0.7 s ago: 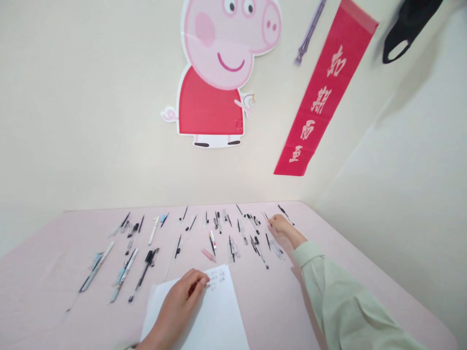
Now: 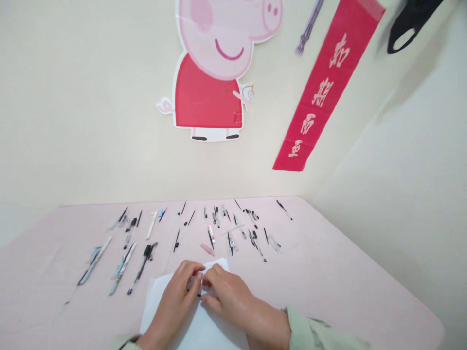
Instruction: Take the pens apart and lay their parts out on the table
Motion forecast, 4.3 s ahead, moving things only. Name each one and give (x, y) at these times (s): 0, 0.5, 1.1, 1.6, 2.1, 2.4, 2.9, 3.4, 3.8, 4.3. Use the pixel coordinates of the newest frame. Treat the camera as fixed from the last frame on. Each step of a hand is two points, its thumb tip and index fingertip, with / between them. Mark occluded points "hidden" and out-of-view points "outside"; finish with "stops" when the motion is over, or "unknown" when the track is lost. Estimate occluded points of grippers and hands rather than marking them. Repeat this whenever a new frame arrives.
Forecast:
black ink refill: (237, 250) (208, 309) (208, 309) (208, 309) (208, 309) (208, 309) (205, 317) (217, 286) (219, 274) (220, 271)
clear pen barrel: hidden (243, 223) (236, 227) (221, 236) (222, 248) (196, 267) (206, 273) (202, 270) (184, 266) (185, 265)
left hand: (202, 274)/(205, 273) (213, 309)/(219, 297) (209, 289)/(212, 294) (199, 275)/(206, 277) (186, 267)/(194, 263) (185, 266)/(192, 260) (195, 281)/(206, 272) (194, 274)/(197, 274) (194, 264)/(192, 267) (195, 262)/(193, 266)
right hand: (206, 297)/(203, 288) (257, 216)/(257, 212) (250, 223)/(246, 220) (234, 239)/(226, 235) (233, 234)/(230, 234) (212, 279)/(209, 279) (220, 315)/(214, 317) (228, 291)/(228, 285) (228, 280)/(223, 281) (231, 276)/(225, 279)

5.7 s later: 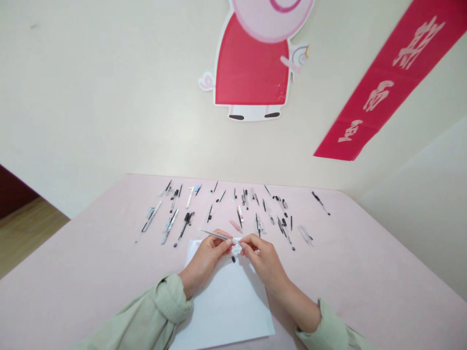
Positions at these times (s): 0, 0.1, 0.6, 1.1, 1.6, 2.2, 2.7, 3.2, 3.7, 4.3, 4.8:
black ink refill: (222, 236) (219, 236) (218, 235) (217, 235) (214, 232) stops
small black pen end plug: (233, 260) (233, 260) (233, 260) (233, 260) (233, 258) (240, 239) (235, 235) stops
left hand: (233, 241)/(232, 241) (232, 240)/(231, 240) (233, 240)/(232, 241) (233, 242)/(231, 243) (229, 236)/(228, 237) (228, 234)/(225, 232) (228, 234)/(225, 232) (228, 235)/(225, 233) (228, 235)/(227, 235) stops
right hand: (243, 245)/(240, 250) (242, 244)/(237, 248) (241, 245)/(238, 248) (238, 245)/(239, 248) (240, 260)/(233, 256) (240, 242)/(242, 239) (233, 239)/(238, 236) (233, 238)/(236, 237) (234, 237)/(235, 239) (235, 236)/(235, 244) (235, 237)/(236, 245)

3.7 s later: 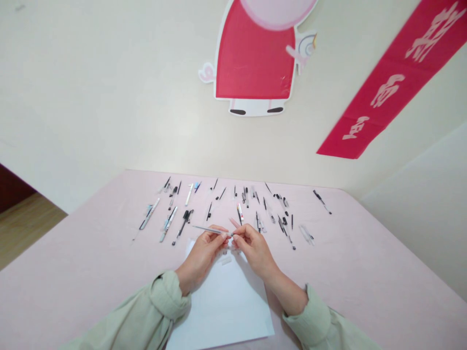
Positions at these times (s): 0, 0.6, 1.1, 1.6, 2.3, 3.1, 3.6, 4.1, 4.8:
clear pen barrel: (211, 230) (212, 231) (212, 231) (212, 231) (212, 230) (210, 230) (209, 229) (210, 228) (219, 236)
small black pen end plug: (232, 234) (233, 236) (232, 236) (232, 237) (232, 236) (232, 237) (230, 232) (230, 233) (238, 242)
left hand: (228, 234)/(226, 234) (229, 235)/(227, 234) (229, 235)/(228, 235) (229, 235)/(228, 235) (230, 235)/(228, 235) (230, 236)/(229, 236) (226, 232)/(224, 231) (226, 231)/(224, 231) (232, 240)/(232, 241)
right hand: (234, 237)/(235, 239) (235, 235)/(235, 243) (234, 236)/(236, 244) (235, 237)/(236, 246) (236, 238)/(237, 244) (235, 238)/(237, 247) (230, 259)/(229, 255) (231, 264)/(229, 258) (232, 246)/(233, 239)

